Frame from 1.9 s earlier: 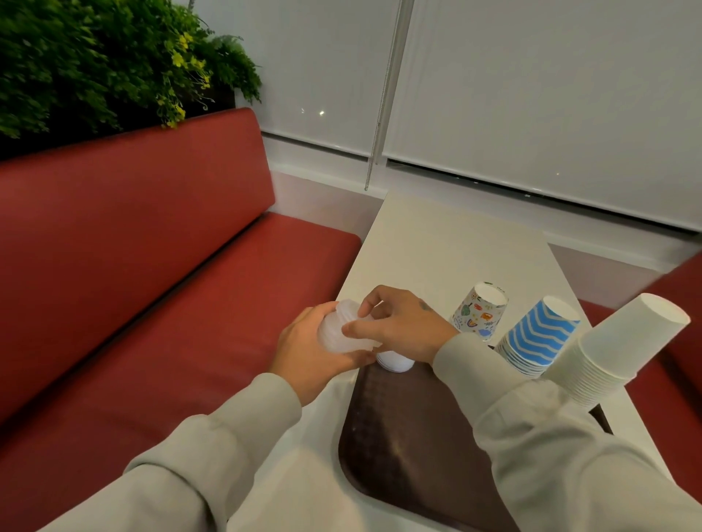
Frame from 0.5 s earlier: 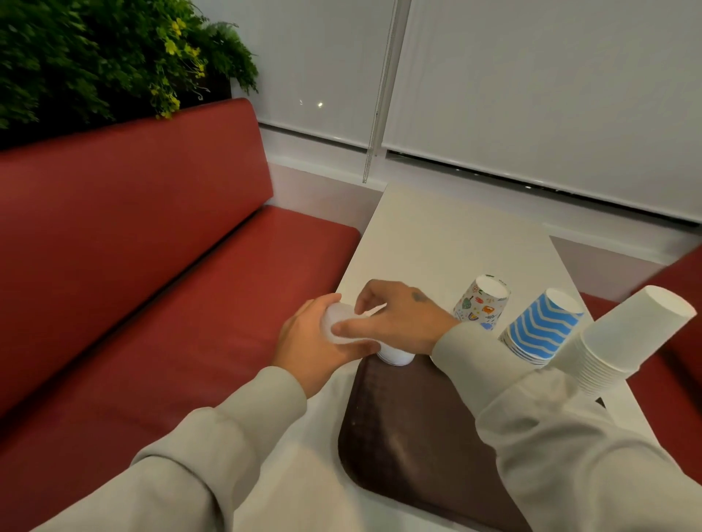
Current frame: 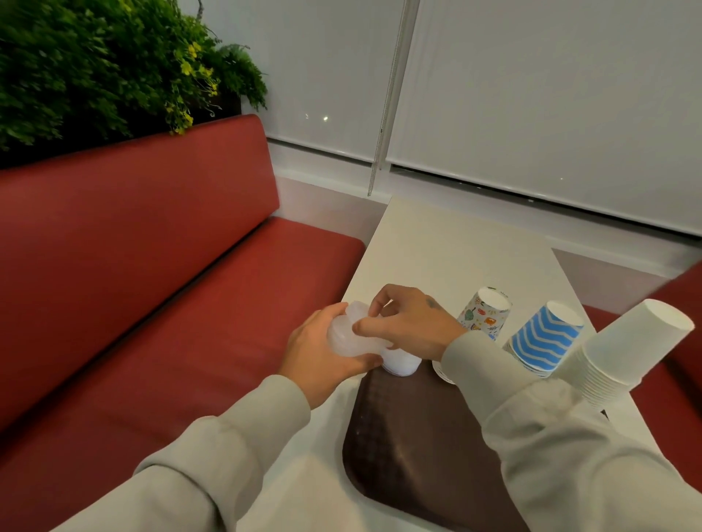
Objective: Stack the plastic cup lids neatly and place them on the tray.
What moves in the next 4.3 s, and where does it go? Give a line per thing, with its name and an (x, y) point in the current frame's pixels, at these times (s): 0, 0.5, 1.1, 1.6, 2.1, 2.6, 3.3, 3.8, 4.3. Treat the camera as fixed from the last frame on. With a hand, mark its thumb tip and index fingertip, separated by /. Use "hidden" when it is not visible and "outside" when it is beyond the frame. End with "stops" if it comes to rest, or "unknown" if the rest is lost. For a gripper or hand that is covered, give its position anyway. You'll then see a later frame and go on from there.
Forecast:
translucent plastic cup lid: (360, 321) (417, 291) (413, 305) hidden hidden hidden hidden hidden hidden
translucent plastic cup lid: hidden hidden hidden hidden (357, 329) (420, 280) (415, 300) hidden hidden
left hand: (381, 356)/(352, 305) (370, 356)/(337, 309) (372, 355)/(339, 307) (383, 353)/(347, 296) (382, 364)/(348, 298) (368, 356)/(334, 300) (372, 355)/(337, 298) (384, 368)/(354, 295) (381, 365)/(350, 298)
right hand: (352, 325)/(369, 316) (403, 301)/(423, 287) (400, 307)/(424, 291) (344, 341)/(363, 331) (348, 339)/(364, 325) (408, 293)/(424, 276) (400, 293)/(419, 278) (338, 347)/(358, 328) (362, 322)/(378, 310)

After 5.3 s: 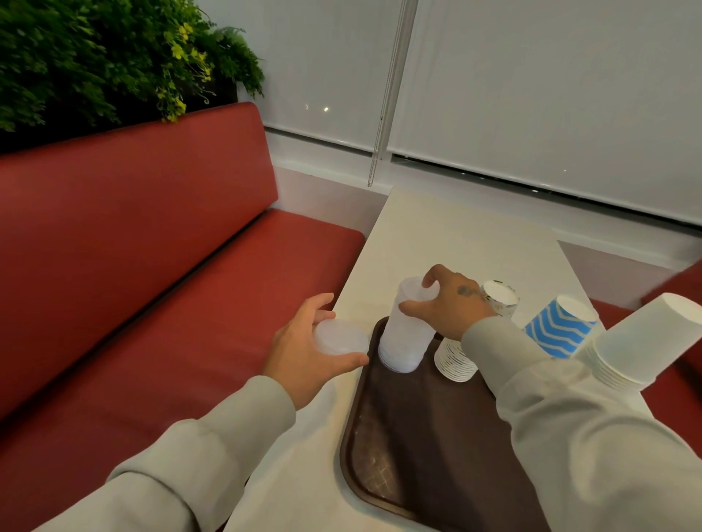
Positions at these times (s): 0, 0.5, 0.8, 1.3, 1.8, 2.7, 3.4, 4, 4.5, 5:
small stack of translucent plastic lids: (341, 338) (347, 325) (340, 331) (340, 333) (343, 332) (338, 323) (345, 329) (342, 326) (342, 328) (360, 298)
translucent plastic cup lid: hidden hidden (350, 320) (355, 312) (425, 261) (420, 274) hidden hidden hidden hidden
translucent plastic cup lid: hidden hidden hidden hidden hidden hidden (356, 309) (424, 263) (420, 281) hidden
left hand: (368, 355)/(332, 293) (386, 358)/(353, 279) (385, 361)/(349, 281) (381, 355)/(351, 295) (370, 355)/(334, 294) (369, 345)/(326, 278) (385, 352)/(351, 276) (369, 349)/(338, 290) (369, 348)/(336, 289) (394, 331)/(355, 242)
right hand: (403, 300)/(425, 283) (336, 342)/(356, 321) (336, 342)/(356, 315) (342, 325)/(360, 306) (408, 274)/(431, 258) (396, 270)/(417, 256) (340, 327)/(361, 308) (411, 274)/(431, 257) (402, 292)/(429, 277) (346, 308)/(372, 291)

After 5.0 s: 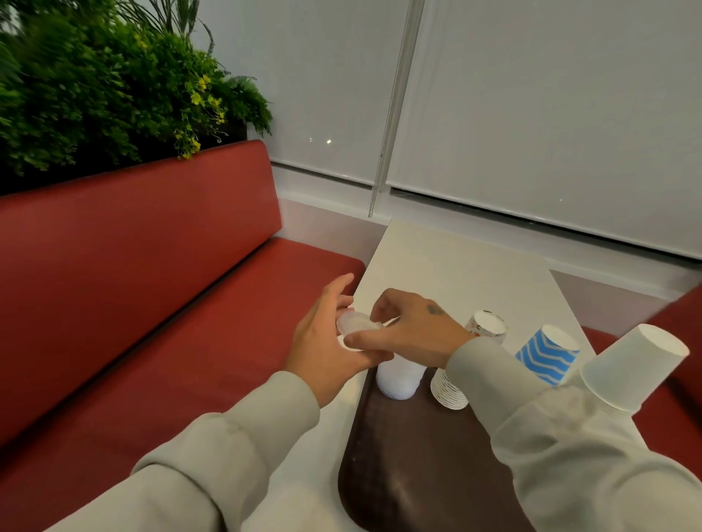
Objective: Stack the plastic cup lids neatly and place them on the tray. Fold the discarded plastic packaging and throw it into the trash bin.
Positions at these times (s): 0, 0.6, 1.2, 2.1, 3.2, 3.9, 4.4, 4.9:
small stack of translucent plastic lids: (358, 326) (425, 283) (415, 307) (416, 309) hidden hidden hidden hidden
left hand: (389, 357)/(353, 275) (402, 354)/(367, 291) (418, 377)/(391, 326) (420, 385)/(393, 333) (417, 316)/(397, 261) outside outside outside
right hand: (345, 335)/(369, 319) (410, 295)/(429, 278) (400, 312)/(416, 303) (402, 319)/(420, 302) (446, 297)/(458, 274) outside outside outside

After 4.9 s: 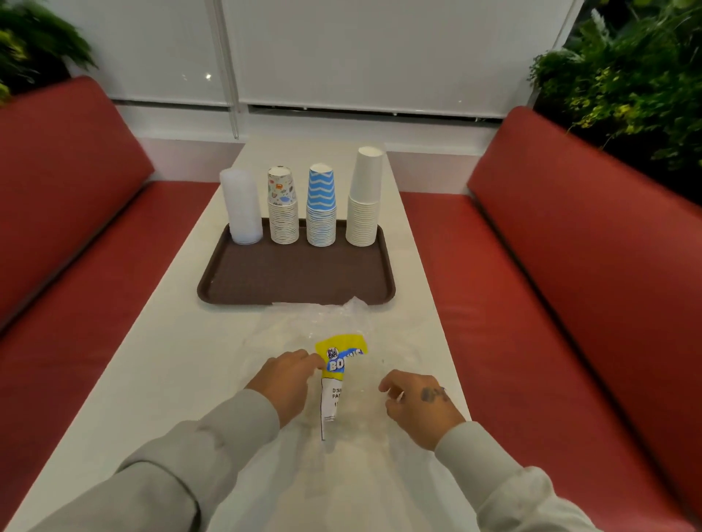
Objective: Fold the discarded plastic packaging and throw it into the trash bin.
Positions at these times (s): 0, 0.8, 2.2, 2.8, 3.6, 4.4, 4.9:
clear plastic packaging with yellow Bonus label: (329, 353) (301, 346) (294, 305) (289, 295) (292, 285) (277, 248) (296, 277)
left hand: (302, 373)/(326, 355) (266, 379)/(273, 361) (259, 243)/(270, 241) (264, 220)/(269, 224) (276, 203)/(272, 220) (199, 154)/(205, 163) (229, 297)/(232, 275)
right hand: (389, 398)/(380, 389) (329, 309)/(328, 296) (312, 274)/(319, 252) (310, 275)/(308, 255) (311, 236)/(317, 241) (324, 259)/(325, 254) (340, 251)/(341, 250)

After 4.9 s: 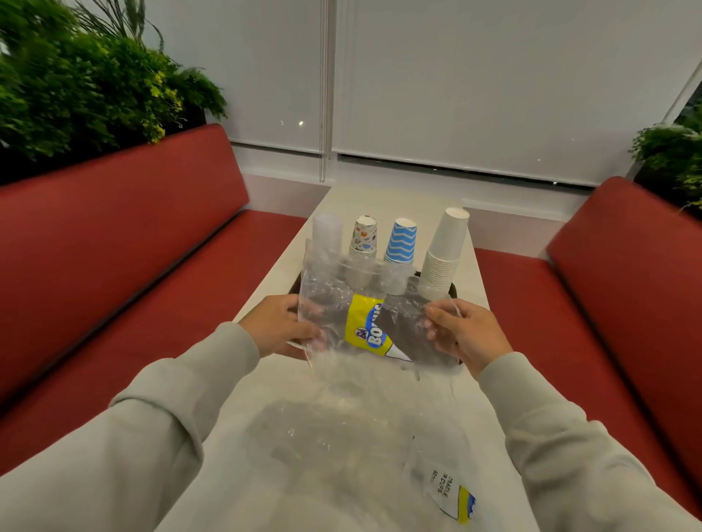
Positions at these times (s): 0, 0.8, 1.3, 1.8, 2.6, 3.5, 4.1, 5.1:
clear plastic packaging with yellow Bonus label: (373, 326) (353, 363) (352, 374) (348, 374) (346, 368) (340, 362) (332, 291) (344, 294)
left hand: (315, 337)/(320, 316) (309, 363)/(305, 337) (309, 412)/(303, 352) (293, 416)/(303, 364) (291, 404)/(296, 379) (278, 367)/(290, 346) (278, 259)/(310, 256) (319, 299)/(322, 289)
right hand: (425, 311)/(426, 310) (404, 349)/(420, 327) (359, 436)/(354, 418) (382, 399)/(382, 411) (406, 358)/(409, 360) (413, 408)/(416, 377) (365, 261)/(360, 234) (381, 281)/(378, 271)

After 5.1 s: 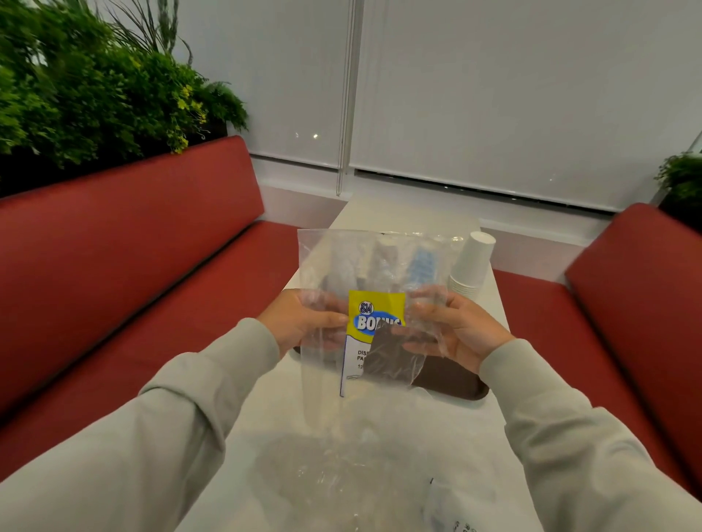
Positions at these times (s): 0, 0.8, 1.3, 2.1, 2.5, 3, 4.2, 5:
clear plastic packaging with yellow Bonus label: (371, 321) (374, 343) (372, 345) (365, 344) (364, 342) (370, 349) (358, 342) (353, 338)
left hand: (345, 325)/(347, 315) (341, 306)/(348, 294) (336, 310)/(344, 291) (338, 294)/(336, 269) (342, 297)/(348, 272) (327, 297)/(337, 294) (310, 303)/(313, 297) (306, 300)/(306, 295)
right hand: (410, 310)/(406, 298) (426, 314)/(407, 298) (428, 302)/(407, 285) (420, 303)/(407, 279) (424, 305)/(408, 291) (433, 308)/(433, 308) (429, 317)/(427, 315) (415, 326)/(411, 316)

